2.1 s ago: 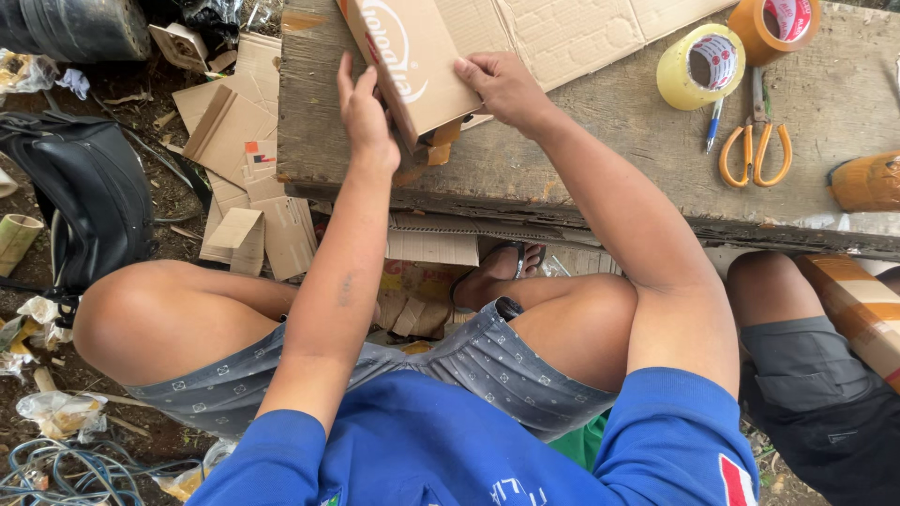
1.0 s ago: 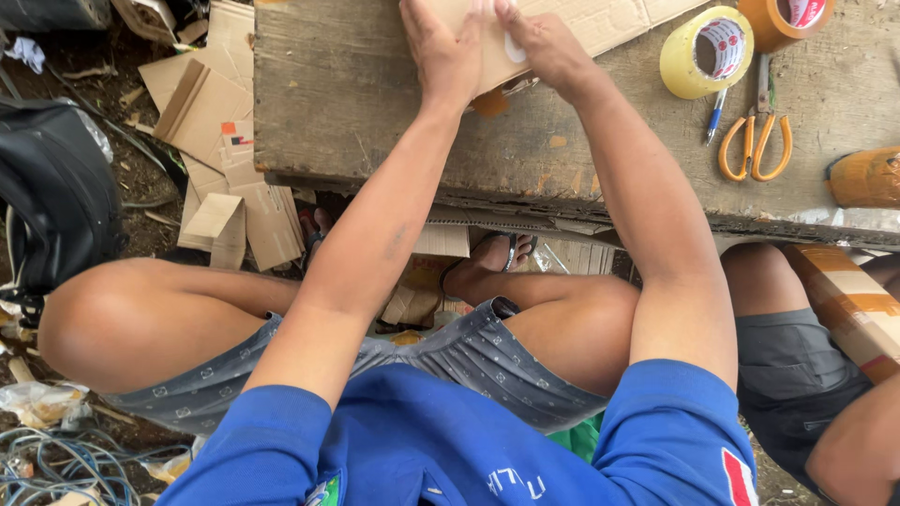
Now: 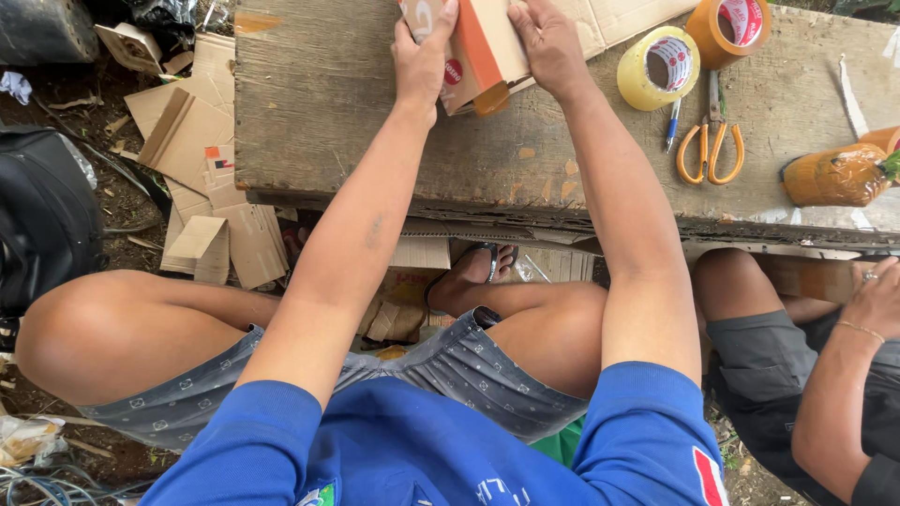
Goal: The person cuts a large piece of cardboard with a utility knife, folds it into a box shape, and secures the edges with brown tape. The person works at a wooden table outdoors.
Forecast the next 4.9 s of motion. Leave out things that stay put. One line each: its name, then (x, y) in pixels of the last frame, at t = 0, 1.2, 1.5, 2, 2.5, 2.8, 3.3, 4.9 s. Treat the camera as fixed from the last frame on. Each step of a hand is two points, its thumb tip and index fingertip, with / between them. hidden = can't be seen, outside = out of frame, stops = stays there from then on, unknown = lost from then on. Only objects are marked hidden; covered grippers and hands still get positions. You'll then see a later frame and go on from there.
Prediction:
printed cardboard sheet: (513, 35) (282, 60) (282, 61) (294, 48) (310, 39) (377, 26) (406, 39) (393, 26)
left hand: (446, 19)/(426, 15) (177, 89)/(239, 62) (175, 87)/(241, 62) (112, 73)/(184, 38) (113, 75)/(171, 39) outside/(236, 5) (256, 2)/(249, 11) (320, 34)/outside
right hand: (514, 10)/(501, 2) (273, 151)/(266, 83) (278, 137)/(265, 78) (281, 128)/(263, 87) (270, 83)/(278, 108) (315, 45)/(296, 25) (339, 55)/(324, 29) (349, 107)/(334, 66)

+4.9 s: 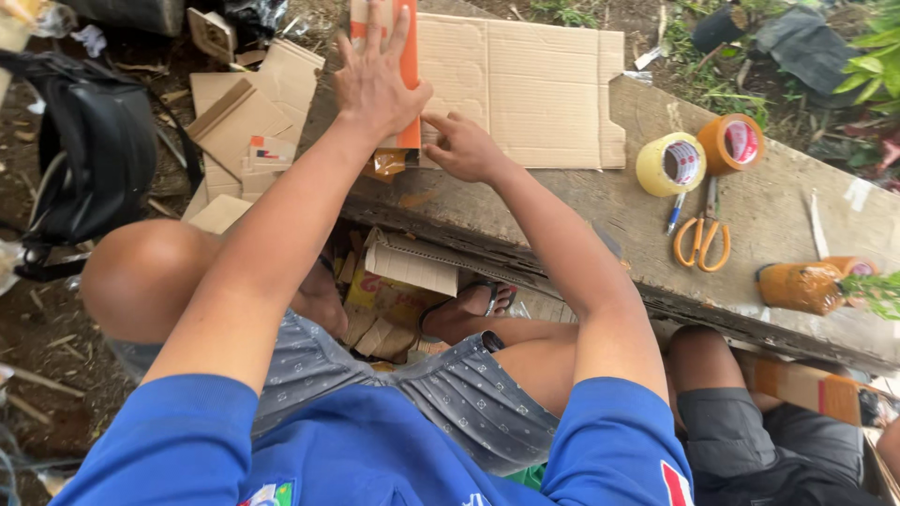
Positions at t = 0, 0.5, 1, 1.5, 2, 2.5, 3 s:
printed cardboard sheet: (485, 91) (494, 109) (503, 125) (500, 124) (497, 125) (517, 122) (516, 126)
dark utility knife blade: (609, 240) (609, 240) (620, 254) (630, 266) (562, 169) (489, 66) hidden
right hand: (428, 148)/(424, 112) (643, 203)/(642, 201) (615, 253)/(624, 242) (619, 253)/(631, 245) (559, 145)/(563, 150) (476, 65)/(473, 67) (455, 64)/(455, 65)

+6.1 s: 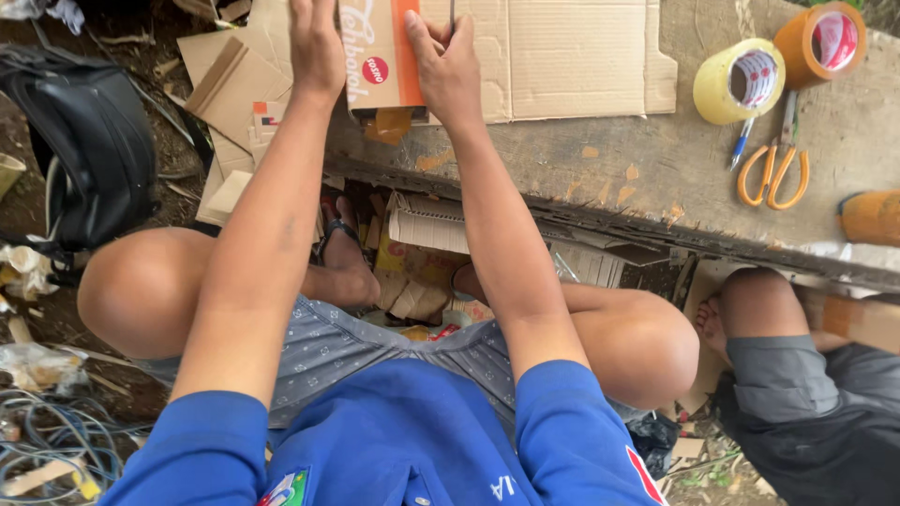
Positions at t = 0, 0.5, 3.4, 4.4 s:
printed cardboard sheet: (499, 59) (491, 58) (480, 62) (484, 77)
dark utility knife blade: (453, 14) hidden hidden (470, 51)
left hand: (349, 11)/outside (364, 22)/(372, 27) (426, 2)/outside (426, 29)/outside
right hand: (413, 26)/(435, 45) (425, 26)/(432, 55) (429, 48)/(451, 66) (442, 64)/(451, 64)

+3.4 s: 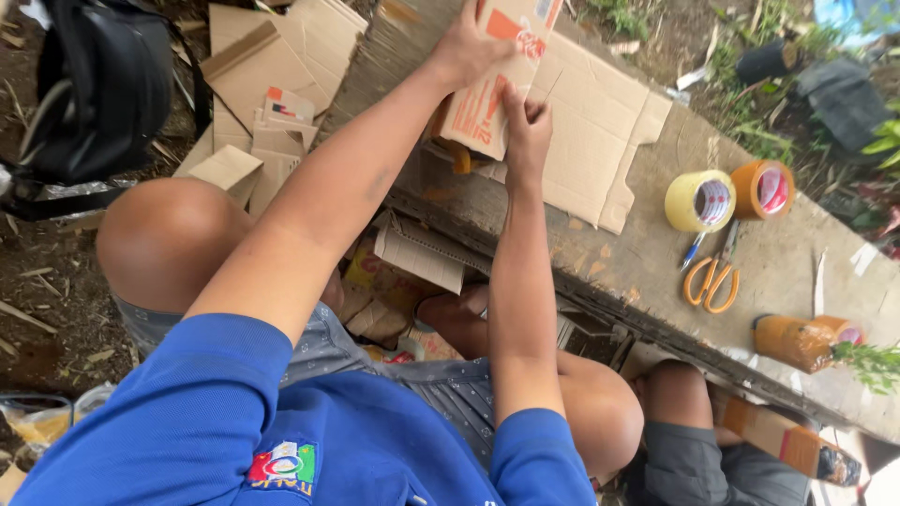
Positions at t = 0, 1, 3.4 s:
printed cardboard sheet: (548, 112) (551, 126) (548, 140)
left hand: (513, 47)/(489, 6) (518, 71)/(508, 16) (489, 42)/(485, 35)

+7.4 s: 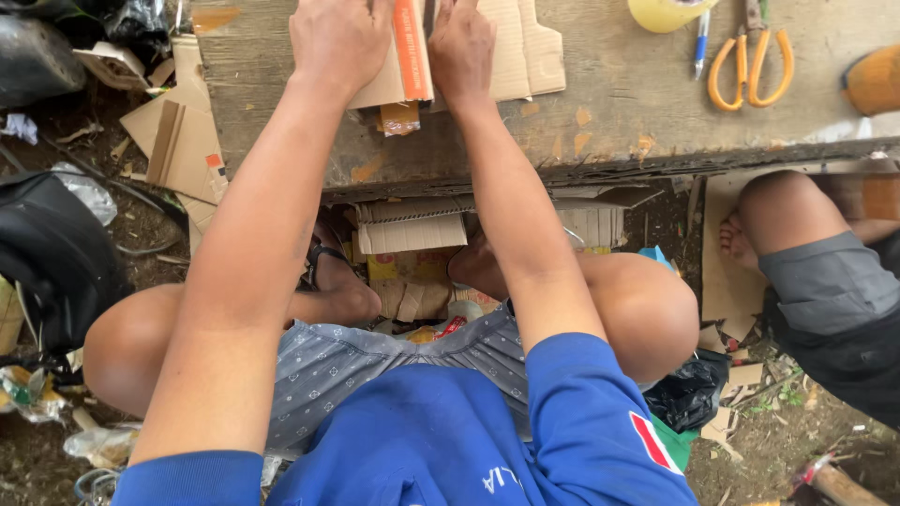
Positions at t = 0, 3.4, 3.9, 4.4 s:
dark utility knife blade: hidden hidden (423, 9) (443, 9)
right hand: (441, 4)/(448, 13) (459, 35)/(456, 47) (377, 14)/(413, 11) (402, 11)/(418, 36)

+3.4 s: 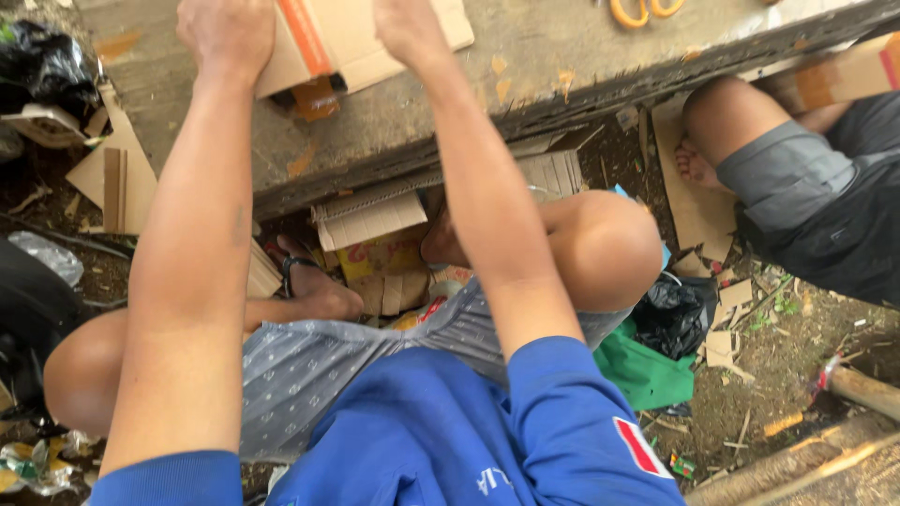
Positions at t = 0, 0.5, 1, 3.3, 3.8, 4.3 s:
printed cardboard sheet: hidden (349, 10) (336, 20) (333, 3) (357, 32) (333, 12)
right hand: outside/(380, 15) outside outside/(336, 4) outside outside (344, 6)/outside

